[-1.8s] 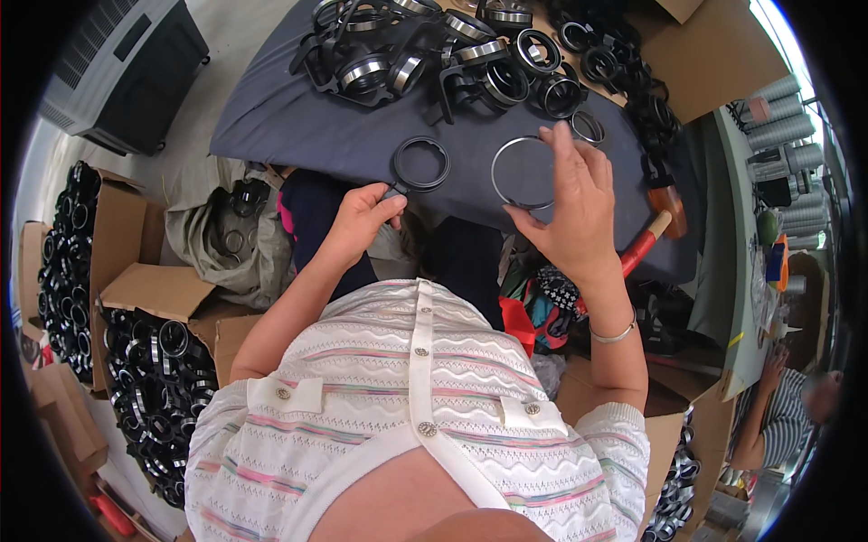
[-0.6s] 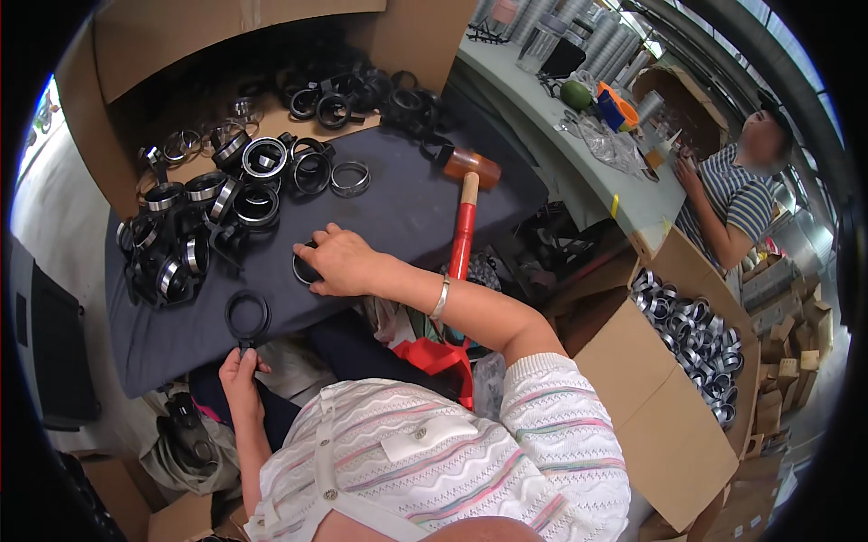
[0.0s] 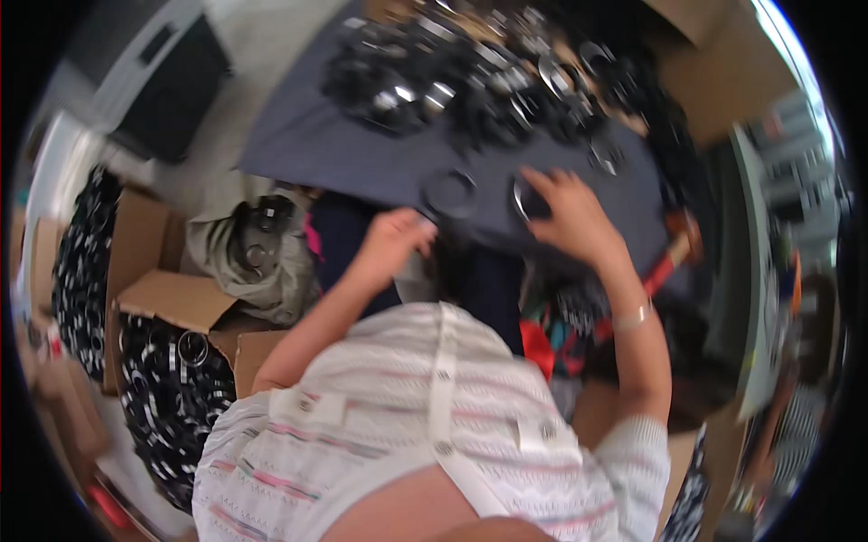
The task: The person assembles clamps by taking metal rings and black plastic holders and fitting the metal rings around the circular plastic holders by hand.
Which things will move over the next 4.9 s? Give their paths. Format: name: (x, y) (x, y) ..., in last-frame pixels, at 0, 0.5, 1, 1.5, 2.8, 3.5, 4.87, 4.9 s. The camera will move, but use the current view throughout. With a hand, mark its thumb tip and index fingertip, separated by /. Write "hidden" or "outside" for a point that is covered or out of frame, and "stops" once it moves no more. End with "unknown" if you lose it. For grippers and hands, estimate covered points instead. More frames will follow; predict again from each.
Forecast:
black plastic ring holder: (449, 194) (445, 196) (440, 193) (424, 223) hidden hidden hidden hidden
silver metal ring: (532, 198) (448, 186) (436, 184) hidden hidden hidden hidden hidden
bunch of metal rings: hidden hidden hidden (392, 12) (392, 12) (397, 20) (621, 184) (618, 188)
left hand: (431, 226)/(431, 236) (433, 226)/(430, 241) (429, 231)/(429, 243) (432, 238)/(432, 246) (463, 147)/(454, 109) (464, 158)/(457, 122) (434, 141)/(440, 120) (436, 146)/(443, 124)
right hand: (541, 226)/(529, 174) (464, 212)/(436, 159) (440, 200)/(436, 152) (407, 202)/(407, 168) (519, 18)/outside (406, 14)/outside (635, 168)/(634, 165) (630, 176)/(629, 173)

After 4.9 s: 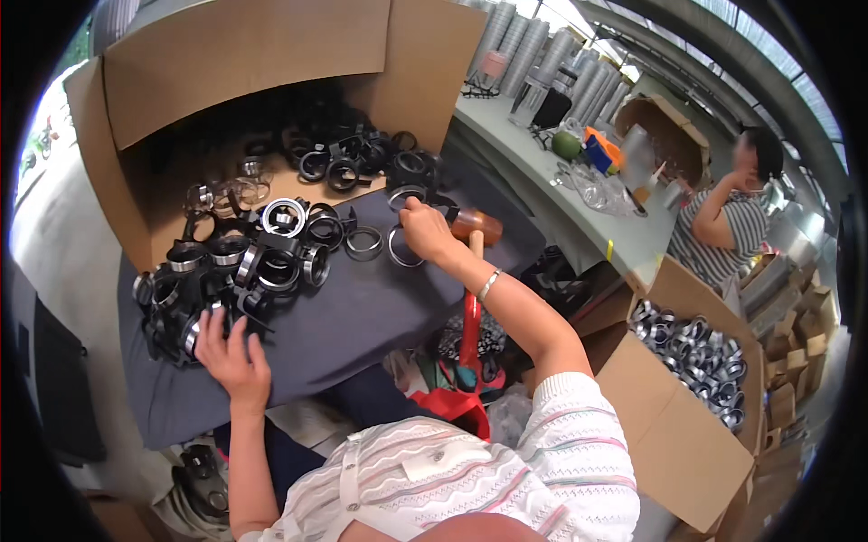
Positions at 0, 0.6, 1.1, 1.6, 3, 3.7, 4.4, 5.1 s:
bunch of metal rings: (406, 245) (371, 248) (381, 239) stops
black plastic ring holder: hidden hidden hidden (377, 148) (305, 358) stops
silver metal ring: hidden hidden hidden hidden (359, 309) (354, 317) (352, 322) (298, 357)
left hand: (249, 337)/(241, 319) (284, 321)/(274, 295) (291, 320)/(270, 297) (277, 315)/(259, 294) (303, 388)/(311, 400) (302, 393)/(309, 400) (302, 389)/(310, 396) (306, 384)/(313, 393)
right hand: (410, 226)/(407, 224) (376, 232)/(372, 211) (337, 172)/(355, 166) (375, 164)/(382, 165) (390, 305)/(378, 303) (372, 337)/(342, 288) (375, 333)/(332, 309) (320, 370)/(280, 341)

